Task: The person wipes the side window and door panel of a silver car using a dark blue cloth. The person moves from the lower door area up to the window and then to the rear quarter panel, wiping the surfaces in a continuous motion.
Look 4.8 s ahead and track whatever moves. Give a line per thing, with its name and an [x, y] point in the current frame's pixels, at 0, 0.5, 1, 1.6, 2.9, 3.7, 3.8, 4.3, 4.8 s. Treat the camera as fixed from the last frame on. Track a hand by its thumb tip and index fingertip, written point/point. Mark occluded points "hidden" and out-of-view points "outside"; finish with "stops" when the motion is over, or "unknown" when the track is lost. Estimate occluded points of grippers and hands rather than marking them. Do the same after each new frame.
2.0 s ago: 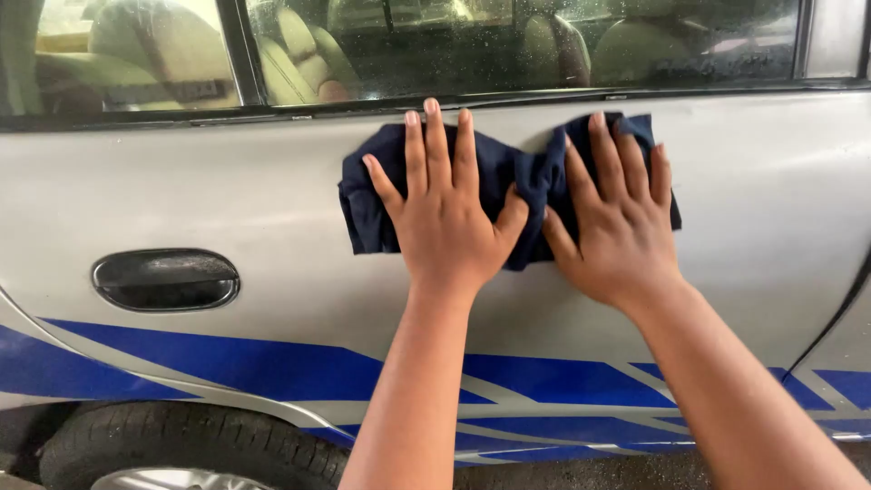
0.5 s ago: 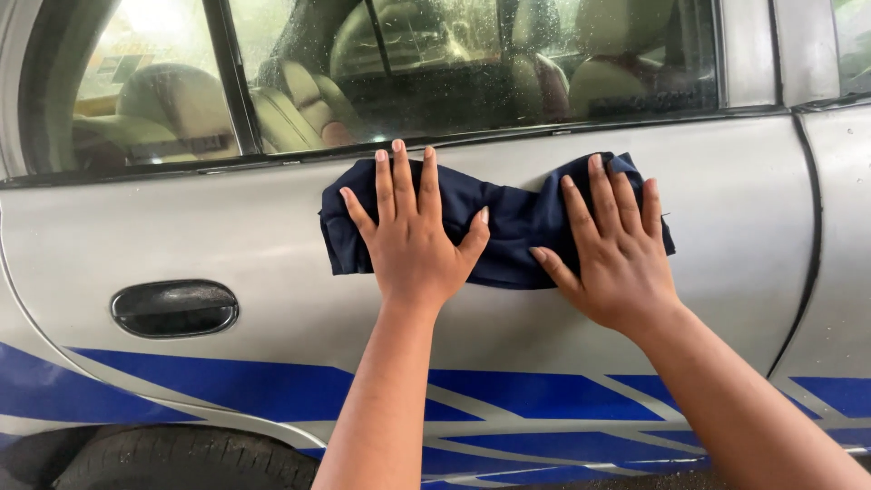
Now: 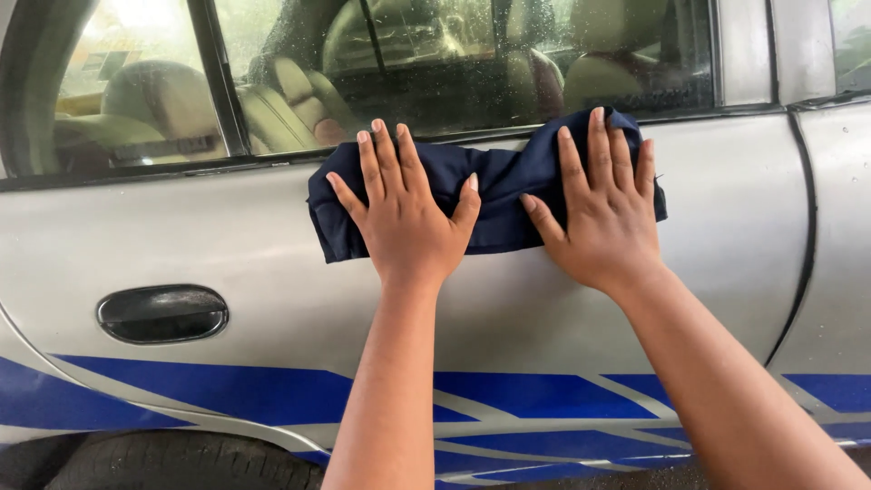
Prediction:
dark blue cloth: [495, 193] [504, 214] [505, 219] [492, 214] [496, 216] [498, 196] [496, 200] [521, 190] [499, 167]
left hand: [471, 178]/[398, 127] [493, 211]/[431, 139] [489, 186]/[433, 130] [482, 191]/[438, 136] [494, 200]/[440, 142] [490, 199]/[441, 140] [496, 200]/[441, 137] [523, 192]/[446, 125] [500, 163]/[430, 95]
right hand: [527, 201]/[564, 127] [540, 220]/[572, 142] [537, 259]/[585, 178] [512, 269]/[536, 194] [522, 251]/[542, 177] [533, 194]/[578, 127] [526, 207]/[564, 138] [548, 206]/[592, 130] [533, 166]/[571, 93]

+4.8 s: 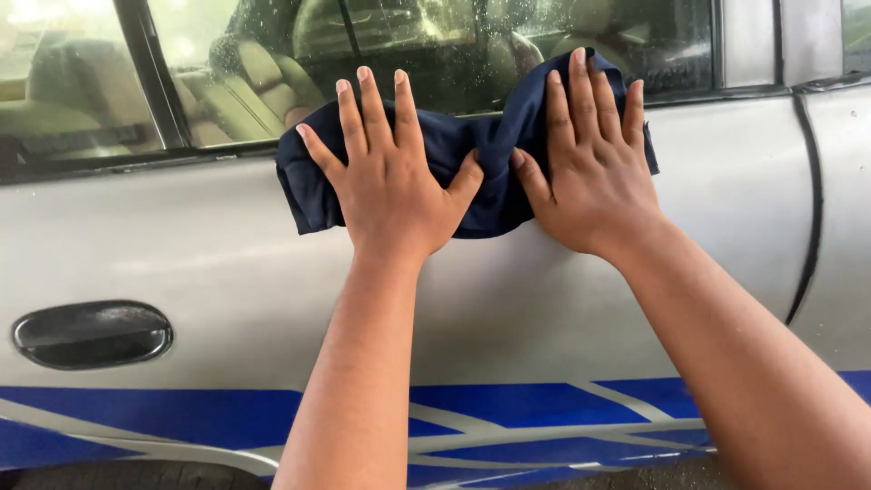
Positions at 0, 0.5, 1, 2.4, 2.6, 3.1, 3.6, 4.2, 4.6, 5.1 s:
dark blue cloth: [476, 157] [481, 160] [495, 225] [425, 193] [424, 202] [417, 155] [435, 185] [415, 129] [417, 115] [413, 59]
left hand: [477, 152]/[395, 75] [478, 144]/[390, 75] [496, 221]/[416, 150] [382, 178]/[342, 170] [417, 198]/[380, 173] [412, 157]/[361, 111] [415, 171]/[362, 123] [389, 98]/[299, 48] [407, 108]/[319, 49] [410, 58]/outside
right hand: [514, 155]/[554, 72] [517, 163]/[559, 82] [534, 239]/[565, 156] [457, 188]/[493, 113] [453, 231]/[449, 156] [434, 136]/[466, 76] [473, 186]/[496, 119] [455, 116]/[490, 44] [451, 121]/[463, 36] [447, 52]/outside

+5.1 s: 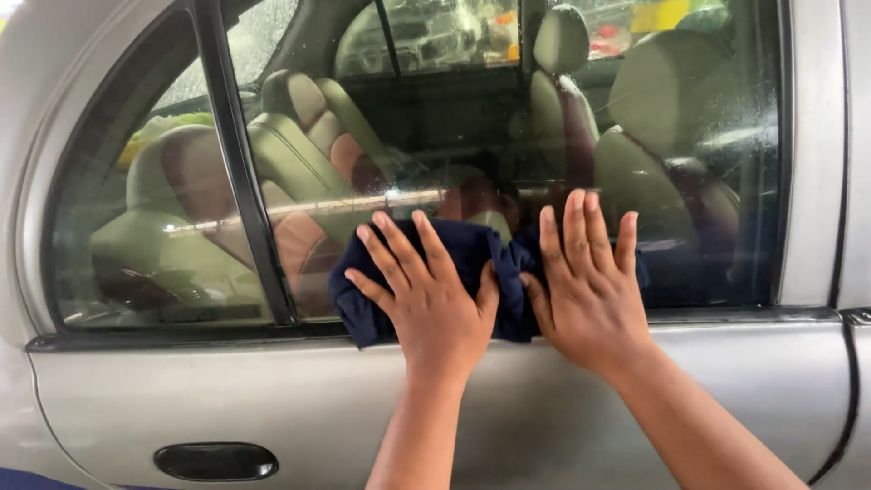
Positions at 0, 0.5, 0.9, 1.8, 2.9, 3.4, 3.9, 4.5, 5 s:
dark blue cloth: [495, 279] [502, 244] [497, 147] [494, 135] [475, 22] outside outside outside outside
left hand: [489, 261]/[414, 213] [504, 229]/[425, 176] [488, 134]/[399, 81] [482, 127]/[385, 74] [448, 11]/outside [451, 3]/outside outside outside outside
right hand: [524, 273]/[547, 208] [530, 239]/[539, 177] [534, 138]/[554, 69] [519, 132]/[521, 65] outside outside outside outside outside

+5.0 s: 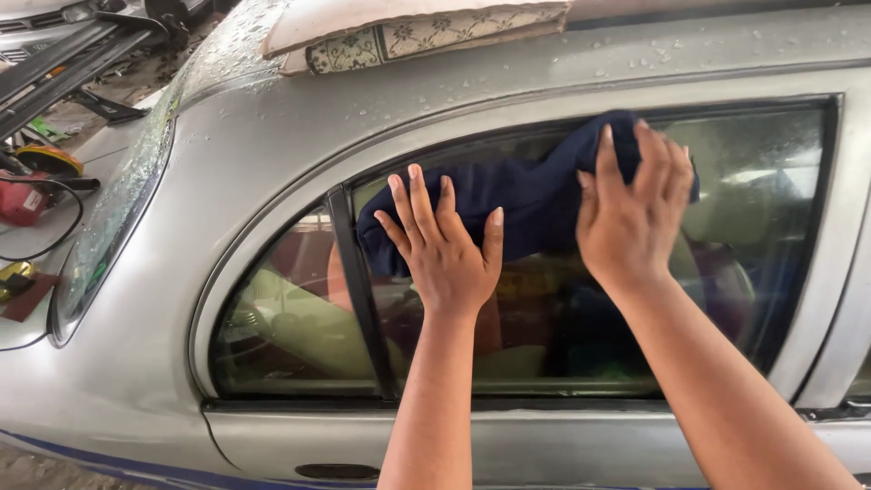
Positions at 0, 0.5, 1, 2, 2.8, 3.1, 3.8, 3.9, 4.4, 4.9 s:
dark blue cloth: [525, 201] [479, 221] [454, 235] [398, 253] [310, 248] [300, 228] [201, 239] [184, 245] [178, 244] [162, 250]
left hand: [497, 211]/[444, 178] [447, 242]/[396, 196] [418, 247]/[357, 204] [383, 258]/[344, 211] [295, 244]/[254, 195] [279, 235]/[222, 181] [198, 267]/[146, 225] [202, 271]/[145, 228] [204, 275]/[140, 223] [179, 282]/[135, 235]
right hand: [580, 172]/[601, 137] [507, 204]/[536, 142] [482, 231]/[509, 164] [411, 272]/[414, 219] [333, 270]/[356, 227] [330, 232]/[365, 218] [186, 206]/[224, 136] [173, 228]/[194, 161] [153, 214]/[184, 148] unknown

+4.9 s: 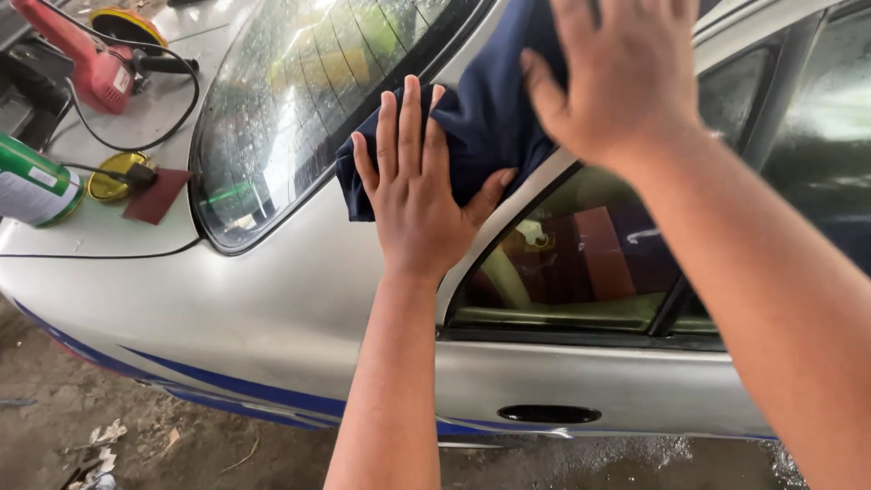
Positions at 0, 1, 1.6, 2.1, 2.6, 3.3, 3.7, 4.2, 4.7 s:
dark blue cloth: [487, 120] [512, 73] [532, 57] [475, 100] [448, 116] [442, 107] [423, 118] [386, 178] [373, 174]
left hand: [511, 167]/[440, 97] [471, 167]/[438, 109] [459, 167]/[429, 110] [456, 163]/[429, 119] [445, 178]/[416, 111] [438, 172]/[409, 114] [421, 175]/[374, 112] [379, 225]/[345, 150] [357, 220]/[319, 156]

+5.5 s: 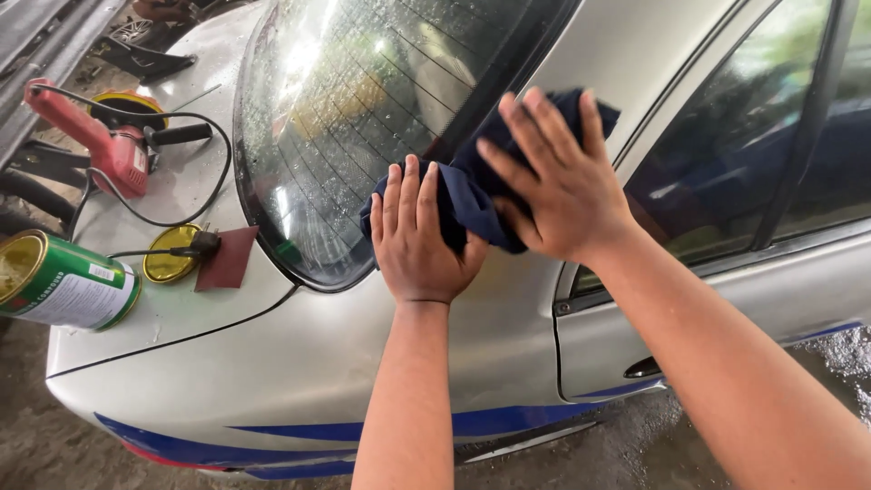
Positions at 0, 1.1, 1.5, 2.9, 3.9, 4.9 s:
dark blue cloth: [479, 191] [492, 189] [524, 190] [506, 175] [506, 149] [473, 171]
right hand: [491, 198]/[481, 135] [513, 138]/[537, 84] [571, 116]/[621, 55] [514, 137]/[570, 46] [539, 68]/outside [461, 156]/[486, 77]

